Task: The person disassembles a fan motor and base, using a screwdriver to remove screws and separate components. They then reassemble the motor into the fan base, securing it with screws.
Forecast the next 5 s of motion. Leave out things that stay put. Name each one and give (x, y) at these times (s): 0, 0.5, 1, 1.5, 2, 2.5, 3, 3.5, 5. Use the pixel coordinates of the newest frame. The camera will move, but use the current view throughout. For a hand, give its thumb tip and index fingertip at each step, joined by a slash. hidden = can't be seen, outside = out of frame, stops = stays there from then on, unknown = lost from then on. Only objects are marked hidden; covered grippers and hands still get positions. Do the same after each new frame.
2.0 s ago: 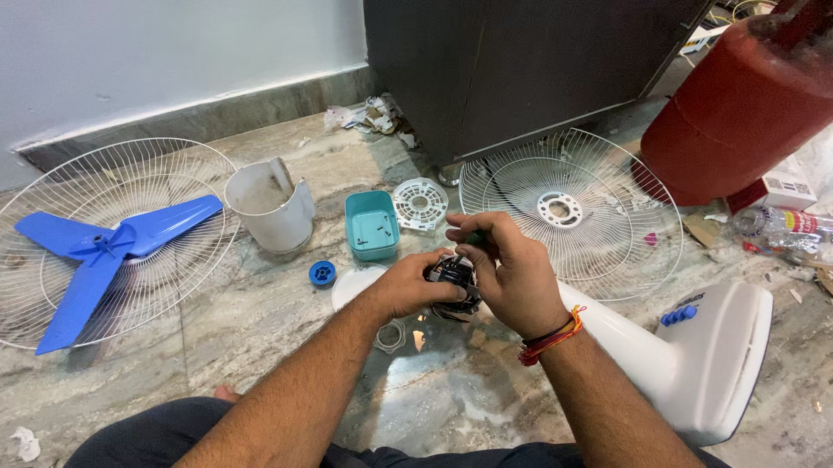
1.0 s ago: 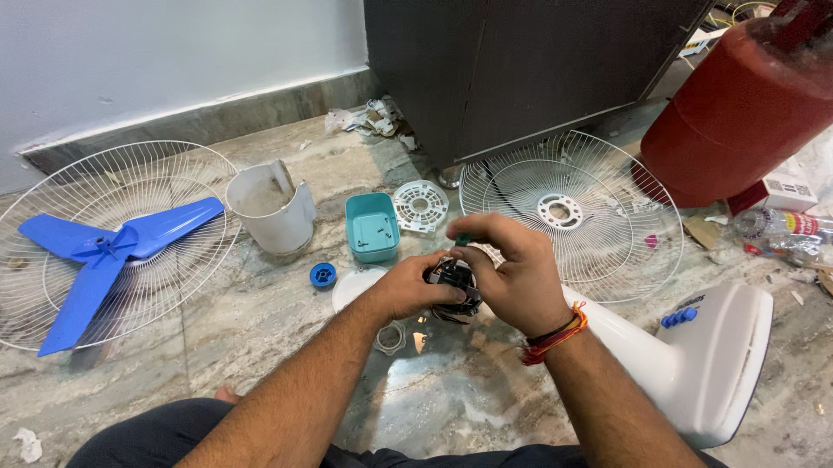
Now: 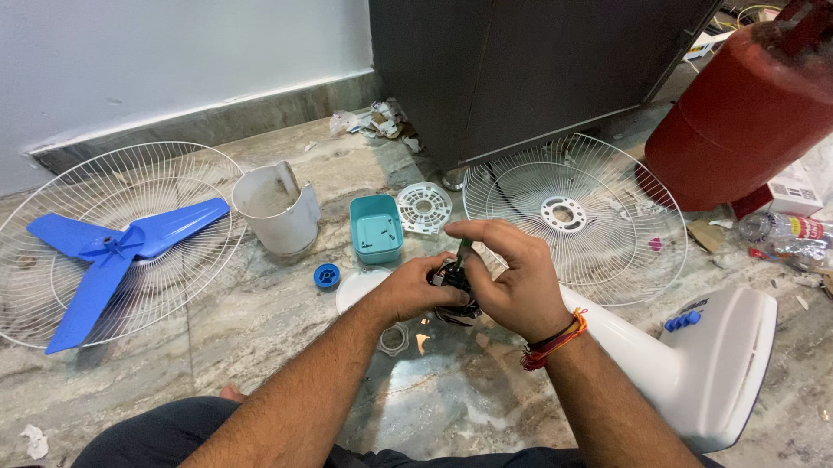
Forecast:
green-handled screwdriver: (463, 250) (491, 252) (478, 249) (466, 246) (455, 243) (479, 241) (471, 247) (468, 249) (474, 245)
right hand: (468, 254)/(449, 230) (484, 254)/(473, 246) (465, 270)/(453, 270) (463, 275)/(459, 266) (452, 259)/(454, 261) (481, 237)/(483, 199) (473, 245)/(466, 227) (472, 246)/(465, 229) (477, 239)/(480, 215)

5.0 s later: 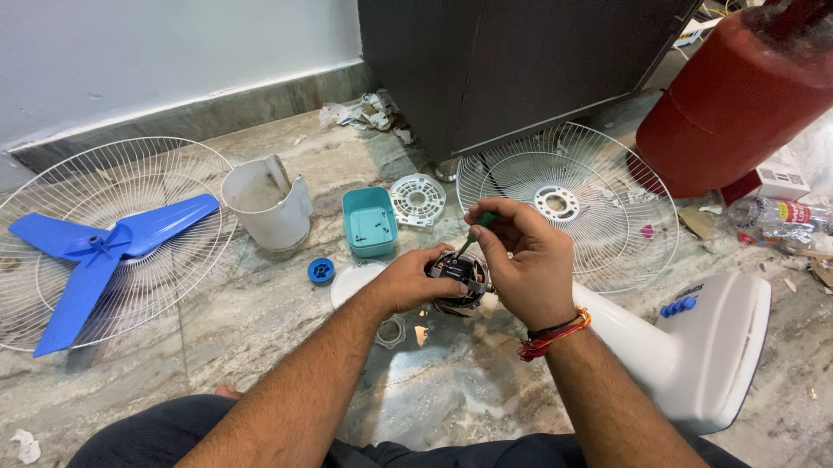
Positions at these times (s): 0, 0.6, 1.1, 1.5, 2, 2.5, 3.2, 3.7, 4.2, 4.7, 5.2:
green-handled screwdriver: (472, 235) (468, 237) (461, 243) (454, 246) (462, 244) (464, 239) (461, 245) (464, 242) stops
right hand: (475, 229)/(477, 204) (465, 236)/(467, 215) (451, 248)/(454, 227) (454, 252)/(441, 229) (463, 238)/(454, 218) (464, 236)/(467, 210) (461, 237)/(462, 217) (468, 236)/(468, 212) stops

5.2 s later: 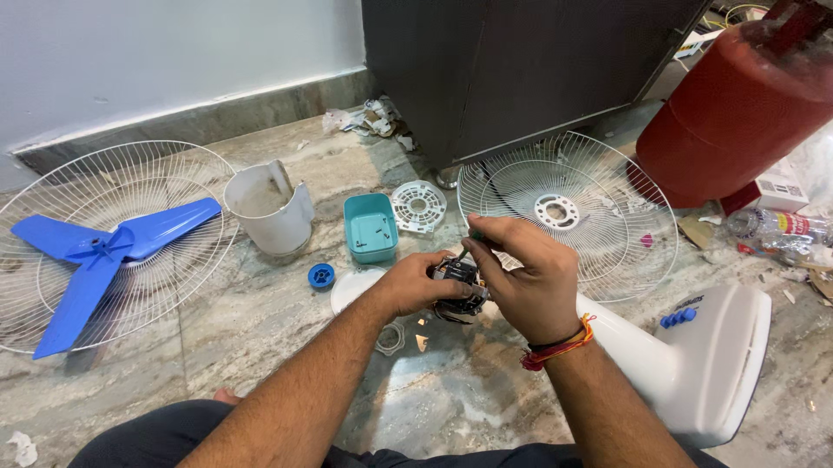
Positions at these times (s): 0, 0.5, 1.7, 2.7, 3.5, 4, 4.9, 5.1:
right hand: (469, 242)/(473, 221) (467, 246)/(469, 223) (462, 241)/(452, 222) (472, 246)/(449, 225) (468, 269)/(462, 261) (462, 266)/(455, 263) (461, 275)/(455, 264) (467, 282)/(459, 263)

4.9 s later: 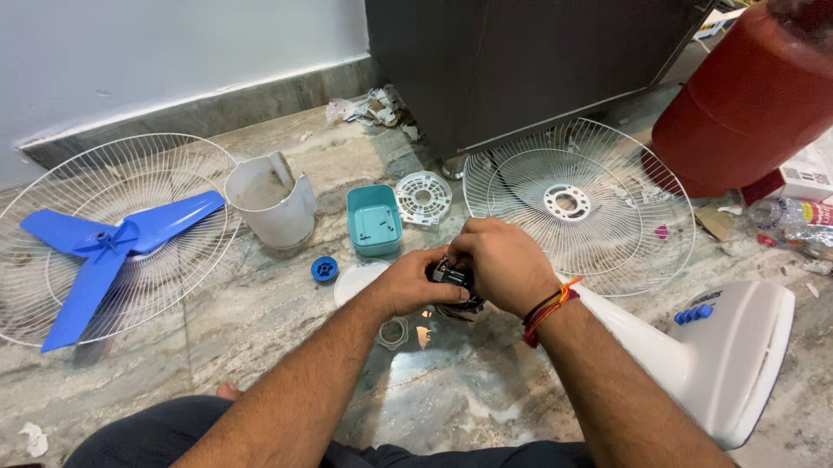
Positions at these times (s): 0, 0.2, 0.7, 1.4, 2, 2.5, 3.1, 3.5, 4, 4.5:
green-handled screwdriver: hidden hidden hidden hidden hidden (504, 302) (479, 290) (505, 277) (514, 269) (523, 281)
black plastic gearbox: (452, 274) (451, 273) (451, 273) (452, 270) (440, 296) (436, 327) (437, 334) (437, 334) (437, 334) (440, 327)
small screw: hidden hidden hidden (501, 217) (483, 264) (471, 256) (449, 247) hidden hidden hidden
left hand: (465, 299)/(464, 267) (465, 298)/(464, 268) (464, 298)/(466, 264) (459, 294)/(457, 252) (438, 328)/(445, 257) (445, 322)/(437, 243) (442, 248)/(441, 243) (362, 215)/(357, 209) (417, 255)/(412, 252) (434, 346)/(420, 321)
right hand: (463, 268)/(458, 258) (470, 276)/(462, 256) (465, 260)/(456, 255) (487, 221)/(485, 215) (482, 259)/(476, 263) (475, 254)/(471, 256) (458, 249)/(446, 243) (483, 238)/(472, 227) (490, 285)/(484, 263) (515, 304)/(517, 270)

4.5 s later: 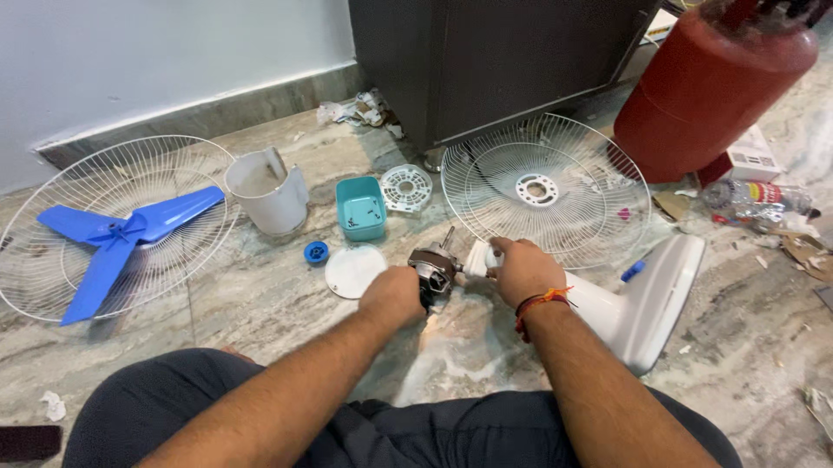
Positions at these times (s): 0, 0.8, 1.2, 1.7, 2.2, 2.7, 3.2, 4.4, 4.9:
green-handled screwdriver: (498, 254) (506, 255) (501, 255) hidden hidden hidden hidden (482, 246) (464, 242)
metal fan motor: (432, 269) (432, 269) (432, 269) (437, 265) (417, 259) (401, 258) (409, 262) (429, 252) (414, 227)
white fan base with blue buttons: (622, 307) (630, 304) (628, 301) (613, 296) (618, 300) (640, 310) (626, 306) (633, 316) (633, 316)
black plastic gearbox: (424, 296) (405, 227) (378, 207) stops
left hand: (421, 317)/(408, 296) (405, 242)/(397, 218) (404, 239)/(393, 228) (446, 291)/(443, 253) (428, 283)/(424, 250) (416, 284)/(397, 223) (430, 250)/(406, 223) (439, 280)/(431, 223) (413, 251)/(411, 207)
right hand: (492, 274)/(494, 244) (498, 274)/(502, 242) (493, 280)/(498, 247) (483, 272)/(468, 236) (493, 270)/(478, 242) (520, 279)/(508, 240) (459, 278)/(452, 267) (484, 255)/(470, 242) (455, 253)/(456, 242)

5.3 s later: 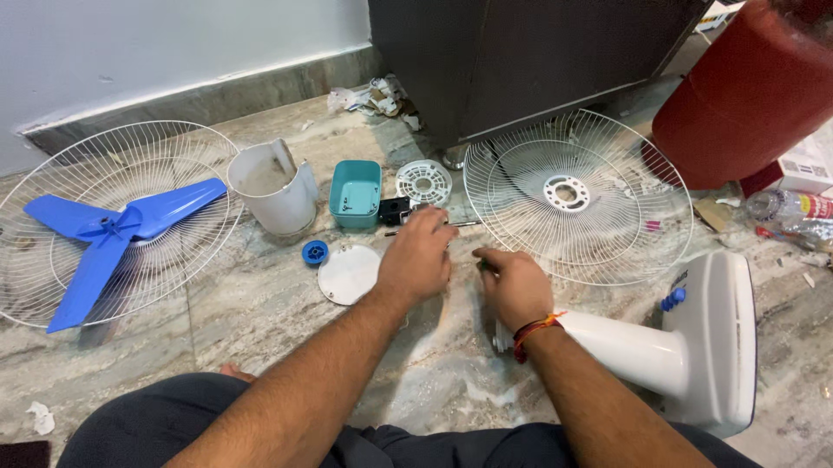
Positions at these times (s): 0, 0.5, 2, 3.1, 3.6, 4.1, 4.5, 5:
white fan base with blue buttons: (677, 351) (669, 343) (678, 340) (606, 325) (596, 338) (591, 335) (594, 338) (576, 334)
left hand: (442, 256)/(450, 229) (428, 269)/(435, 255) (512, 318)/(509, 266) (446, 257)/(428, 261) (436, 256)/(426, 281) (410, 237)/(421, 255) (411, 240)/(420, 255) (410, 241)/(424, 262)
right hand: (483, 270)/(478, 251) (524, 333)/(528, 283) (545, 307)/(542, 283) (453, 315)/(475, 272) (437, 287)/(456, 266) (457, 293)/(427, 282) (447, 303)/(428, 285) (432, 284)/(439, 277)

